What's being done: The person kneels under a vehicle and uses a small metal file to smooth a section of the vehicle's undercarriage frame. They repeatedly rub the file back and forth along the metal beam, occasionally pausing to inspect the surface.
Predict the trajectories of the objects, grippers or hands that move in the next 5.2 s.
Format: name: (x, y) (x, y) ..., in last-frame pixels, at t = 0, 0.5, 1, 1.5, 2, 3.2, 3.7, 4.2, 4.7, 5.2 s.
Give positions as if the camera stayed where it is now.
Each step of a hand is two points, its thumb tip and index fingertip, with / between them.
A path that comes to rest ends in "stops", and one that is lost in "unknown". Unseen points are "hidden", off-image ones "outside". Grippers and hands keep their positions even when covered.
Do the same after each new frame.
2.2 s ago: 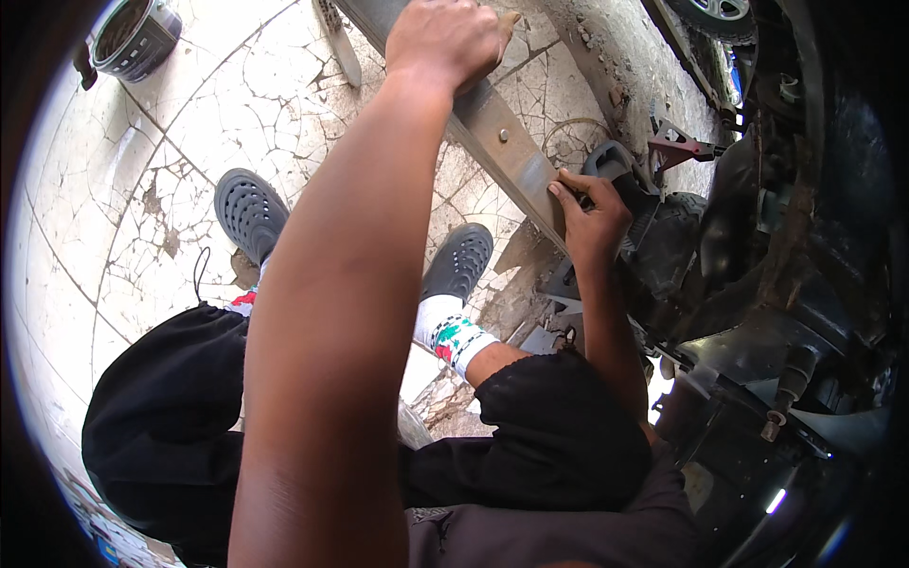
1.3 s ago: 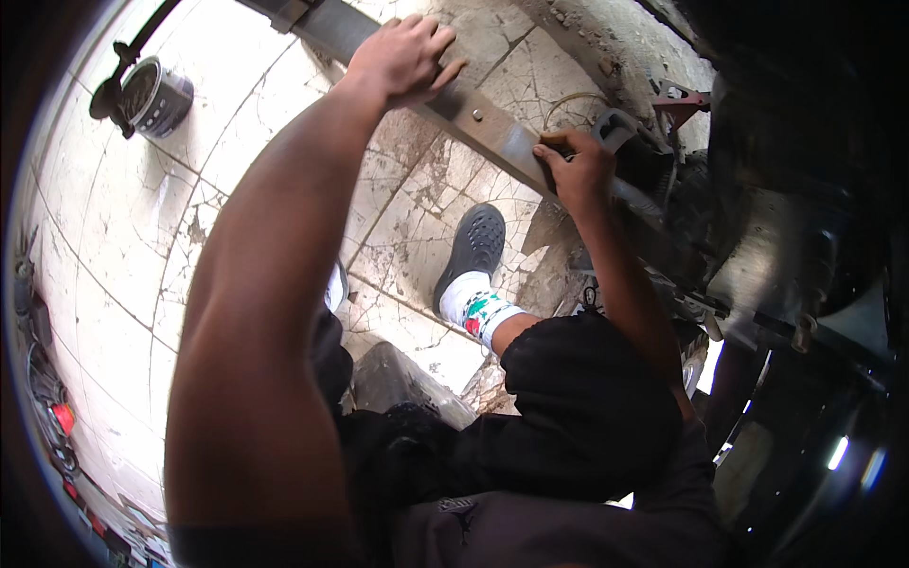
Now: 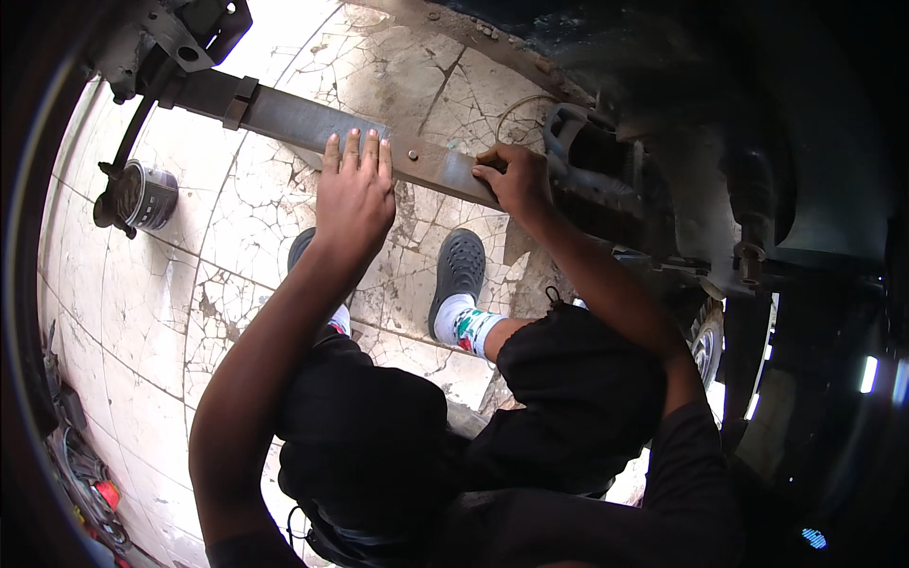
small dark abrasive file: (491, 165) (488, 173) (490, 167) (489, 156) (483, 174) (487, 169) (486, 160) (480, 182) (477, 159) (470, 155)
left hand: (378, 180)/(381, 141) (386, 169)/(387, 139) (386, 162)/(381, 163) (391, 152)/(387, 151) (400, 133)/(390, 124) (410, 120)/(390, 127) (410, 124)/(385, 140) (399, 122)/(385, 137) (406, 124)/(381, 142) (412, 125)/(386, 142)
right hand: (478, 171)/(484, 161) (474, 178)/(477, 167) (474, 175)/(475, 161) (472, 166)/(475, 153) (465, 175)/(467, 162) (469, 174)/(469, 160) (463, 172)/(463, 157) (466, 181)/(467, 165) (461, 166)/(461, 151) (453, 158)/(454, 147)

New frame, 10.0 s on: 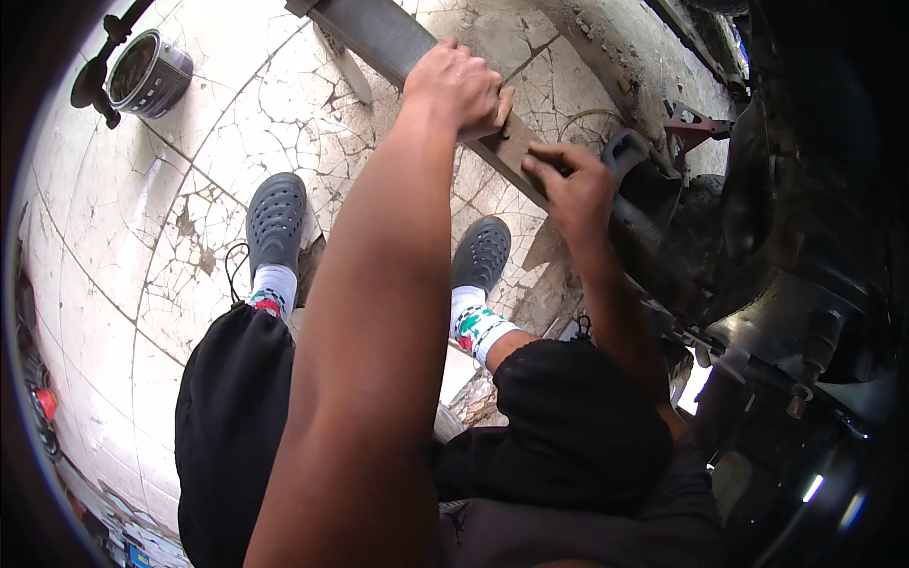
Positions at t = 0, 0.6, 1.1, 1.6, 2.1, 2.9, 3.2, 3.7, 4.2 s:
small dark abrasive file: (550, 163) (554, 156) (558, 180) (559, 176) (582, 181) (577, 198) (586, 179) (575, 195) (580, 187)
right hand: (534, 155)/(540, 142) (531, 152)/(538, 140) (540, 172)/(547, 159) (542, 171)/(548, 157) (559, 185)/(565, 170) (555, 195)/(562, 181) (565, 179)/(572, 166) (560, 186)/(566, 174) (558, 182)/(565, 171)

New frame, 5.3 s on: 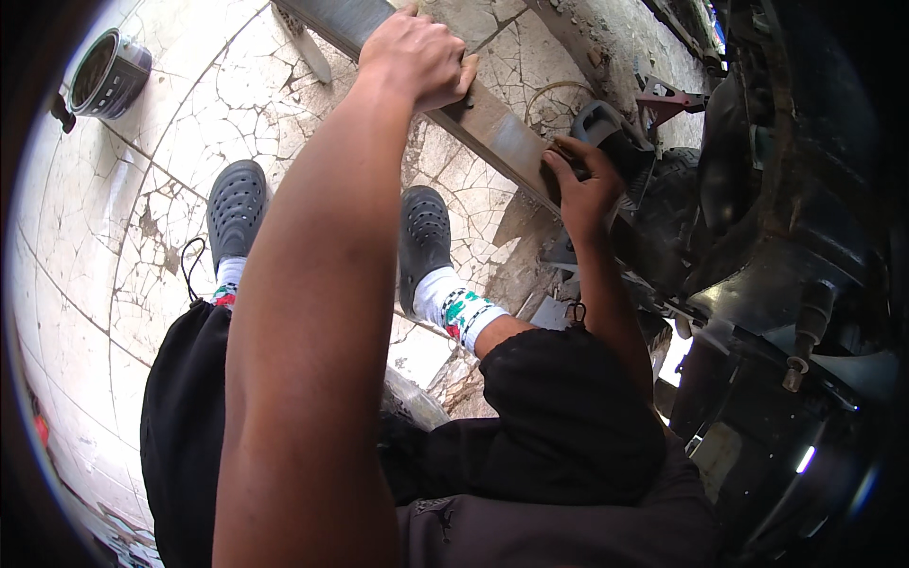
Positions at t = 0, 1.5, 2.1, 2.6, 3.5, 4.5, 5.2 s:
small dark abrasive file: (568, 162) (557, 172) (594, 229) (625, 408) (680, 363) (683, 387) (674, 369)
left hand: (480, 61)/(427, 78) (473, 58)/(425, 73) (461, 65)/(445, 61) (697, 464)/(685, 417) (697, 415)/(704, 404) (650, 411)/(716, 402) (653, 369)/(685, 366)
right hand: (548, 157)/(557, 141) (568, 169)/(554, 153) (605, 244)/(598, 200) (615, 381)/(649, 331) (683, 337)/(685, 285) (673, 390)/(695, 340) (663, 380)/(696, 354)

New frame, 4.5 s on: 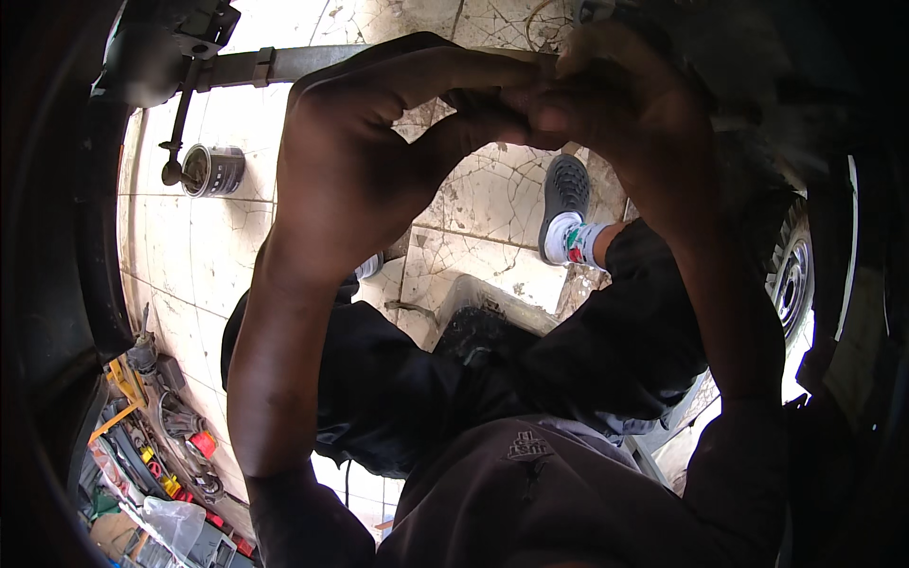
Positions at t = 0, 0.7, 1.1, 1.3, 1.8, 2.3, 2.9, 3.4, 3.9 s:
small dark abrasive file: (531, 97) (519, 92) (510, 103) (502, 110) (506, 127) (581, 61) (602, 56) (612, 55) (534, 64)
left hand: (489, 128)/(529, 73) (491, 103)/(499, 78) (482, 114)/(485, 90) (479, 120)/(482, 104) (484, 138)/(492, 124) (562, 79)/(566, 76) (612, 92)/(626, 90) (513, 76)/(507, 77) (411, 41)/(400, 38)
right hand: (548, 112)/(545, 62) (537, 111)/(530, 67) (527, 117)/(516, 79) (523, 121)/(513, 98) (528, 135)/(524, 120) (592, 79)/(564, 54) (640, 102)/(644, 70) (613, 53)/(602, 48) (522, 70)/(523, 64)

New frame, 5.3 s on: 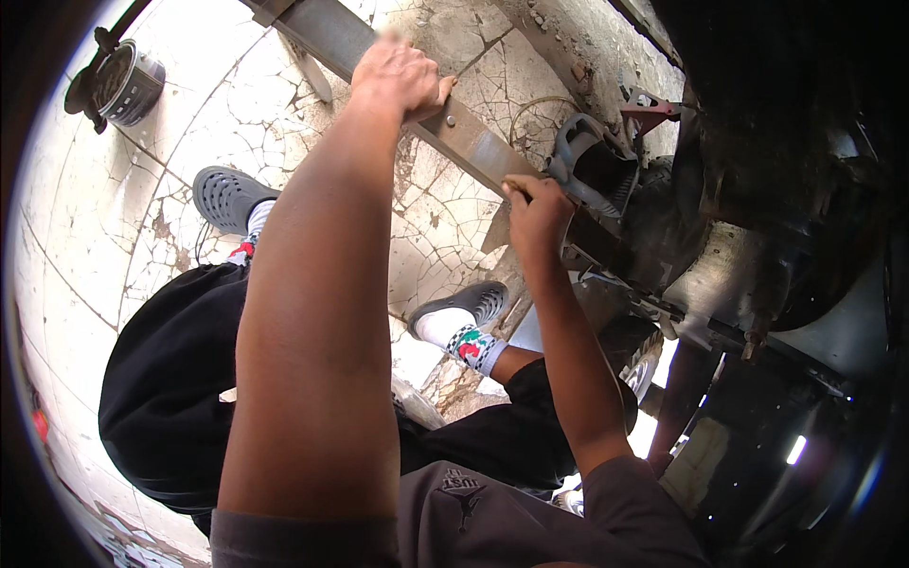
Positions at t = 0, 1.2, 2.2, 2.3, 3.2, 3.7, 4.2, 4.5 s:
small dark abrasive file: (517, 192) (517, 193) (519, 186) (525, 168) (526, 176) (526, 189) (533, 156) (524, 175)
right hand: (510, 181)/(513, 173) (507, 185)/(511, 177) (507, 182)/(512, 175) (515, 165)/(519, 157) (517, 173)/(520, 167) (515, 180)/(519, 171) (518, 163)/(523, 155) (514, 173)/(518, 167)

